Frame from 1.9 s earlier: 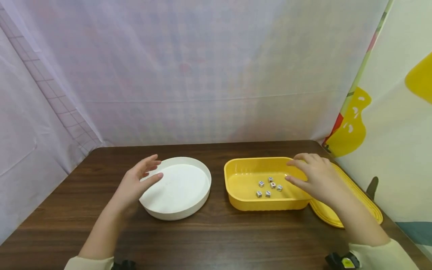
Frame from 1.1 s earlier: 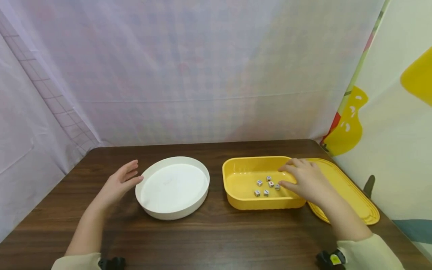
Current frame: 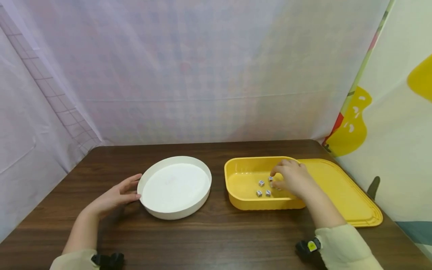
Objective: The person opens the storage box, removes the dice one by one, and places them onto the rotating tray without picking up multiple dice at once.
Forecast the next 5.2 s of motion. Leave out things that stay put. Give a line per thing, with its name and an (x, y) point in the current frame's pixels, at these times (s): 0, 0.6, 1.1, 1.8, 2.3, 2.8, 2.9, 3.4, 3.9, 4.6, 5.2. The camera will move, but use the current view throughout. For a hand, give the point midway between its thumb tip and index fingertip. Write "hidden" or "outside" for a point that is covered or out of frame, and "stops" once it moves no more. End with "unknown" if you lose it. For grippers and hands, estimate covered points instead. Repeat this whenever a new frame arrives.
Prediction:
small white die: (273, 184) (273, 184) (273, 184) (272, 180) (272, 176) (266, 173) (263, 173) (249, 174) (235, 175) (213, 180) (201, 186)
right hand: (275, 179) (277, 182) (277, 184) (278, 181) (277, 176) (271, 173) (270, 173) (255, 175) (241, 175) (221, 181) (209, 186)

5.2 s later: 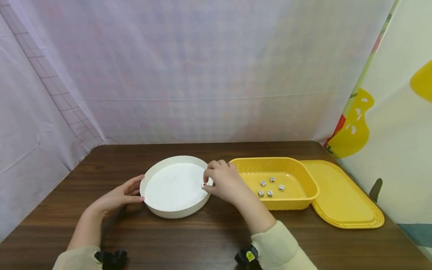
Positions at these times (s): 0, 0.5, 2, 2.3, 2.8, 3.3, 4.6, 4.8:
small white die: (203, 185) (200, 190) (202, 196) stops
right hand: (211, 185) (207, 189) (214, 184) (219, 183) (228, 182) (240, 175) (262, 172) (263, 173)

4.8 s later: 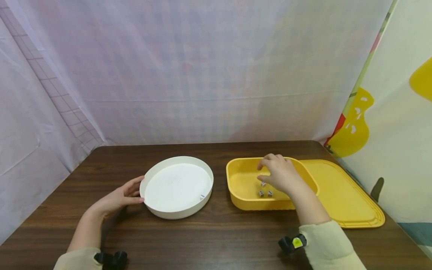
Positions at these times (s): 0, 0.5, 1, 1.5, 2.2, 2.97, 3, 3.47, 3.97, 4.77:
small white die: (263, 184) (263, 184) (263, 184) (263, 182) (263, 183) (262, 180) (262, 180) (259, 178) (255, 176) (239, 175)
right hand: (263, 173) (264, 177) (266, 179) (267, 182) (268, 183) (265, 180) (265, 180) (263, 178) (259, 176) (244, 175)

